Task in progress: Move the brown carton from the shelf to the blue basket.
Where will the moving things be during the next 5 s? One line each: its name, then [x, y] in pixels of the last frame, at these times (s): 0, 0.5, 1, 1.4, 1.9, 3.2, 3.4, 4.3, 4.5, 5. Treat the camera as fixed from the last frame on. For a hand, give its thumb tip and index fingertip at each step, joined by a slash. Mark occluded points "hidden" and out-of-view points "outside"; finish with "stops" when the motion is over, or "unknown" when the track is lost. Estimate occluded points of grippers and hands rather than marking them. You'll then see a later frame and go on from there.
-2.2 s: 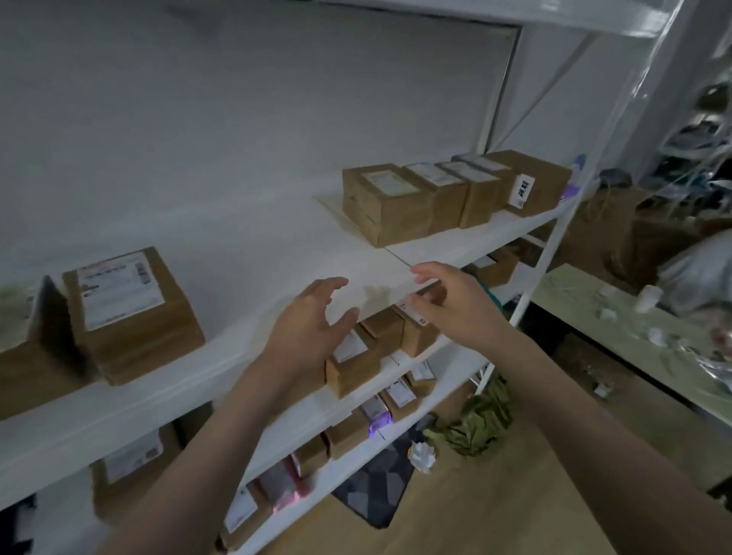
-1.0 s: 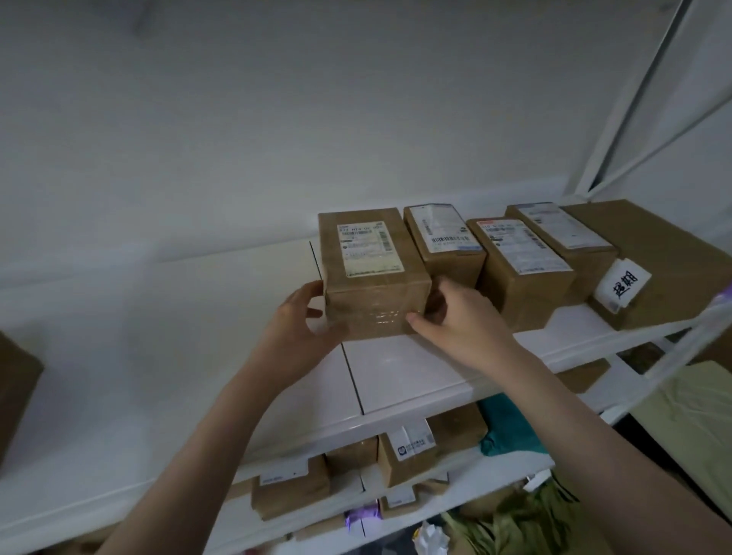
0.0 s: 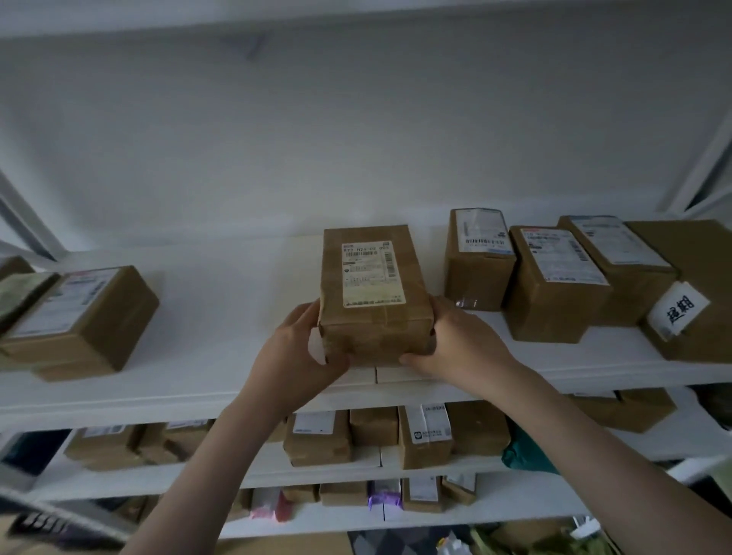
wide brown carton with yellowish label: [372, 294] [374, 256] [294, 294] [209, 303] [215, 300] [206, 297] stops
small brown carton with creased white label: [479, 257] [479, 257] [479, 257] [479, 257] [479, 257] [476, 255] [471, 265] [402, 283] [401, 263] [382, 250]
left hand: [354, 356]/[341, 300] [348, 333]/[332, 272] [265, 360]/[247, 300] [178, 369]/[165, 329] [196, 333]/[171, 275] [461, 306]/[447, 276] [456, 321]/[443, 288] [397, 330]/[382, 293] [388, 323]/[374, 273] [368, 321]/[349, 266]
right hand: [397, 355]/[406, 292] [397, 335]/[418, 271] [310, 354]/[321, 296] [227, 355]/[245, 304] [307, 330]/[319, 280] [478, 311]/[492, 295] [472, 324]/[487, 304] [411, 333]/[418, 273] [413, 322]/[427, 258] [399, 320]/[415, 253]

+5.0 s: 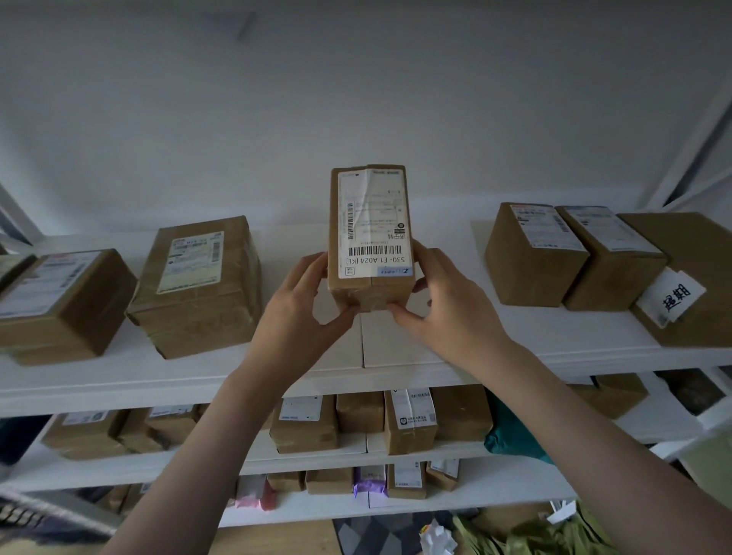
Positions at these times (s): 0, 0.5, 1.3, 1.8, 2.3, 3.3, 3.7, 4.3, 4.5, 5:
small brown carton with creased white label: [371, 236] [352, 254] [327, 279] [270, 275] [261, 275] stops
small brown carton with red-marked label and yellow sticker: [535, 253] [535, 253] [535, 253] [535, 253] [535, 253] [530, 251] [541, 283] [528, 282] [527, 260] [484, 251]
left hand: [356, 305]/[338, 251] [336, 321]/[319, 267] [314, 328]/[296, 287] [255, 324]/[241, 289] [264, 317]/[237, 283] [529, 308]/[509, 273] [545, 360]/[528, 313] [532, 335]/[521, 288] [530, 322]/[517, 273] [493, 313]/[476, 262]
right hand: [387, 304]/[404, 238] [367, 319]/[383, 257] [338, 322]/[345, 272] [282, 319]/[292, 270] [403, 326]/[402, 289] [553, 310]/[559, 282] [583, 364]/[576, 323] [559, 330]/[558, 288] [558, 323]/[559, 268] [515, 312]/[521, 257]

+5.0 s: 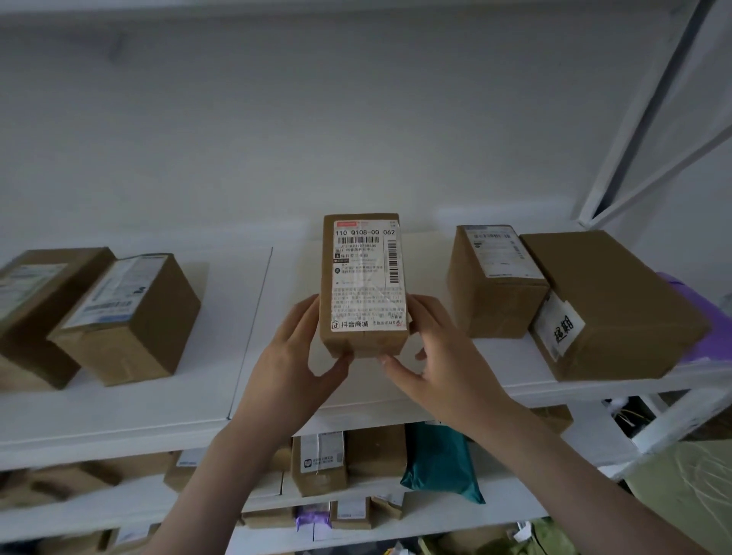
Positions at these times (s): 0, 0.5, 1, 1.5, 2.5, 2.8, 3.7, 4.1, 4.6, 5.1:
small brown carton with red-marked label and yellow sticker: [364, 283] [288, 317] [211, 309] [204, 309] stops
small brown carton with blue-marked label: [496, 279] [496, 279] [496, 279] [496, 279] [496, 279] [483, 280] [466, 305] [467, 253] [426, 267] [323, 310]
left hand: [354, 357]/[339, 300] [273, 377]/[256, 319] [201, 364]/[185, 342] [276, 384]/[271, 378] [483, 331]/[464, 302] [490, 337]/[468, 304] [478, 360]/[458, 314] [471, 336]/[454, 277] [427, 345]/[406, 289] [322, 371]/[310, 327]
right hand: [378, 355]/[387, 293] [299, 366]/[301, 316] [227, 355]/[234, 313] [421, 386]/[416, 342] [524, 345]/[524, 305] [519, 346]/[519, 315] [505, 353]/[504, 289] [517, 331]/[529, 257] [468, 338]/[476, 260] [345, 361]/[347, 292]

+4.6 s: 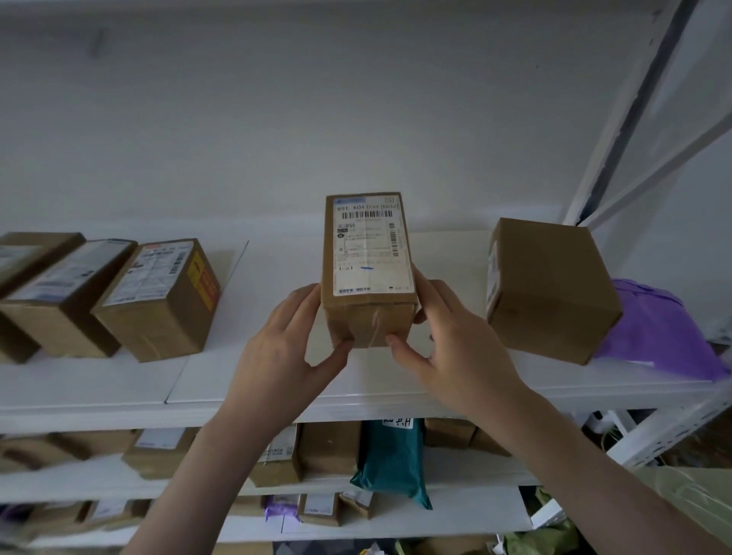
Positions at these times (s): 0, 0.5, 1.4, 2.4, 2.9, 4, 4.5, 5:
small brown carton with blue-marked label: [368, 267] [269, 304] [217, 300] stops
brown carton with handwritten sticker: [550, 289] [550, 289] [550, 289] [528, 282] [415, 276] [508, 265] [475, 255] [488, 236]
left hand: [350, 344]/[334, 287] [254, 363]/[247, 319] [223, 371]/[227, 378] [505, 339]/[492, 297] [387, 320]/[372, 282] [495, 288]/[486, 239] [453, 290]/[448, 251] [476, 287]/[458, 216]
right hand: [388, 339]/[404, 261] [277, 355]/[285, 287] [335, 366]/[347, 308] [585, 315]/[584, 314] [443, 330]/[452, 299] [541, 304]/[551, 282] [497, 297]/[508, 262] [493, 290]/[509, 225]

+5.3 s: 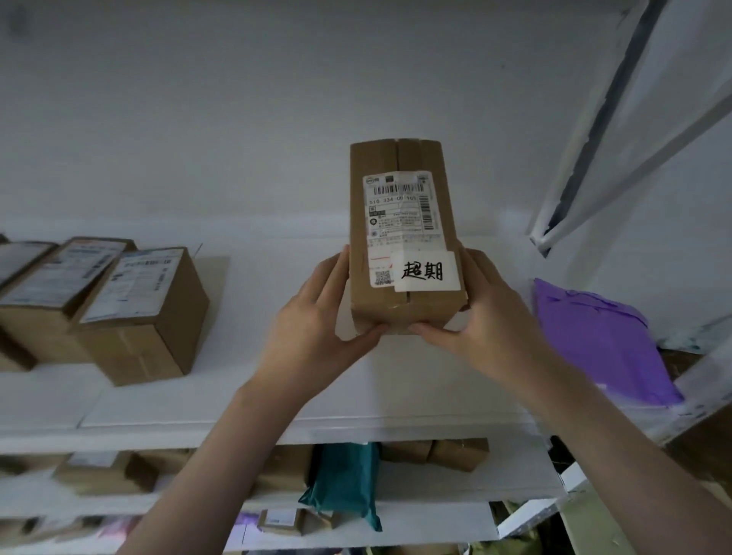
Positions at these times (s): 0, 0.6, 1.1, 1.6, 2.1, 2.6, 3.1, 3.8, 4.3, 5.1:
brown carton with handwritten sticker: [404, 233] [143, 314] hidden hidden hidden outside outside outside outside outside
left hand: [388, 326]/[356, 247] [166, 457]/[73, 349] unknown
right hand: [412, 329]/[434, 245] [207, 429]/[220, 290] outside unknown

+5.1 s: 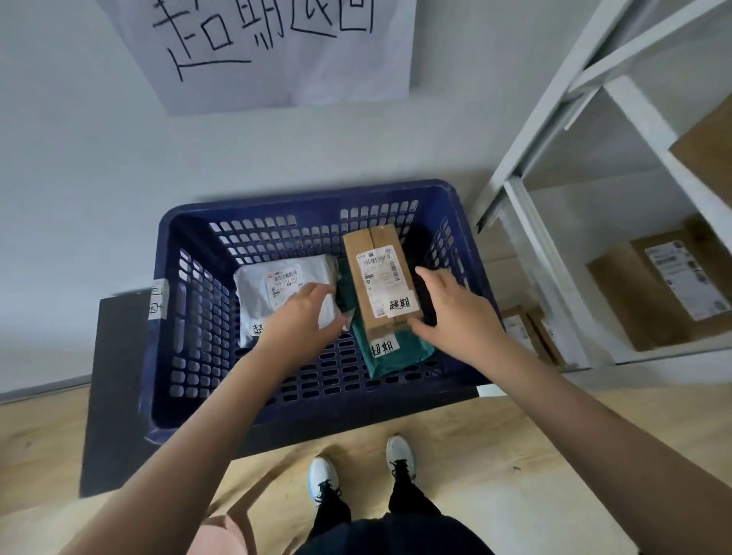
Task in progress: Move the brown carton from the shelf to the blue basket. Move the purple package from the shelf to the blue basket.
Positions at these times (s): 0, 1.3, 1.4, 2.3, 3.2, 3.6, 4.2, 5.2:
left hand: [346, 313]/[334, 284] [693, 536]/[644, 440] outside outside outside outside outside outside
right hand: [410, 317]/[421, 263] outside outside outside outside outside outside outside

